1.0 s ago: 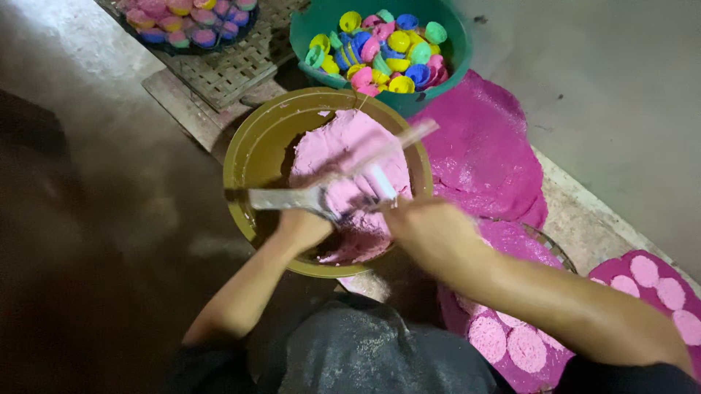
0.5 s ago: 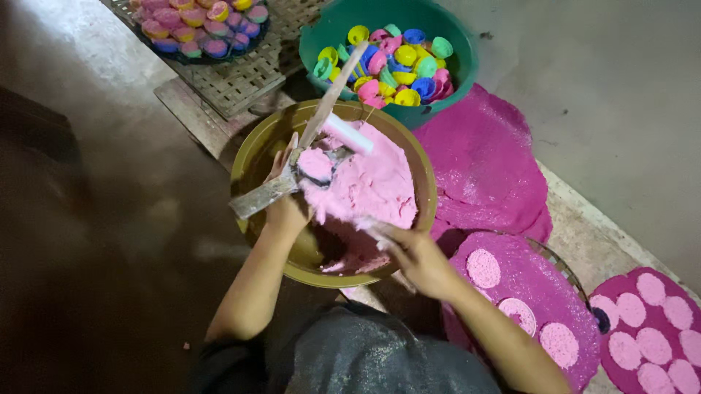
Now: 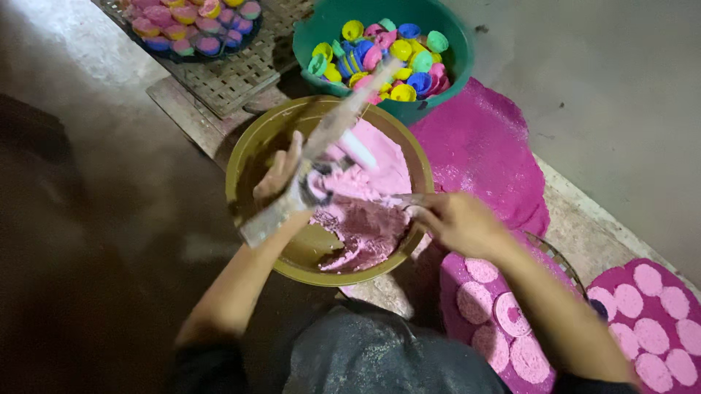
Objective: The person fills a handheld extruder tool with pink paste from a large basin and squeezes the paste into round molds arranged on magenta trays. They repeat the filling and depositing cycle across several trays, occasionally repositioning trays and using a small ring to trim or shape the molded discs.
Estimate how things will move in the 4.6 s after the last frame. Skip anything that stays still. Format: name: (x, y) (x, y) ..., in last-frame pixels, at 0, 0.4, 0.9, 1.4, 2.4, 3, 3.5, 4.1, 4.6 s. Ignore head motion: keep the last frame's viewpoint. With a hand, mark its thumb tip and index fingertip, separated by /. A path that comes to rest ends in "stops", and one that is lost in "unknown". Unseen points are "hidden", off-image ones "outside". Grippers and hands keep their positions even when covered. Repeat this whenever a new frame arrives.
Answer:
wooden hand extruder with brass barrel: (315, 177) (329, 210) (327, 205) (301, 173) (406, 227) (506, 327) (604, 390) (570, 336) (563, 335)
small metal spatula: (389, 201) (362, 222) (357, 218) (370, 223) hidden hidden (382, 260) stops
left hand: (327, 182)/(309, 149) (340, 219)/(335, 194) (334, 214)/(334, 180) (317, 178)/(305, 153) (380, 261)/(393, 244) (472, 327)/(497, 308) (591, 291)/(647, 276) (538, 240)/(556, 247) (557, 236)/(587, 252)
right hand: (413, 216)/(401, 204) (390, 231)/(388, 223) (386, 228)/(380, 216) (384, 240)/(371, 214) (484, 188)/(428, 154) (559, 388)/(595, 342) outside (602, 382)/outside (579, 383)/outside

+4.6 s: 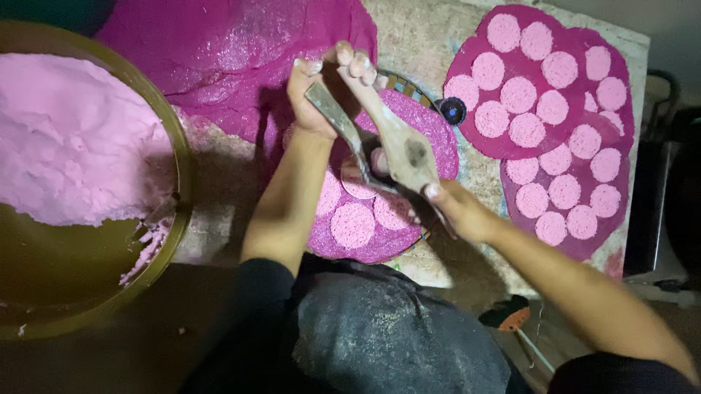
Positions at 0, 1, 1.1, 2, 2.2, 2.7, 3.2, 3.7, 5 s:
wooden hand extruder with brass barrel: (394, 159) (545, 245) (543, 247) (479, 194) (442, 187) (358, 177) (332, 168) (321, 154) (393, 158)
small white ring: (360, 177) (361, 125) (320, 181) stops
left hand: (311, 50)/(351, 51) (376, 137)/(354, 69) (345, 85)/(315, 51) (311, 218)/(317, 190) (316, 206)/(304, 163) (234, 101)/(268, 94) (205, 106)/(238, 103) (200, 66)/(224, 79) (318, 207)/(315, 138)
right hand: (436, 188)/(426, 213) (559, 318)/(502, 241) (557, 316)/(498, 245) (503, 250)/(451, 201) (484, 252)/(430, 208) (413, 189)/(411, 201) (371, 186)/(400, 211) (353, 176)/(365, 174) (431, 217)/(401, 200)

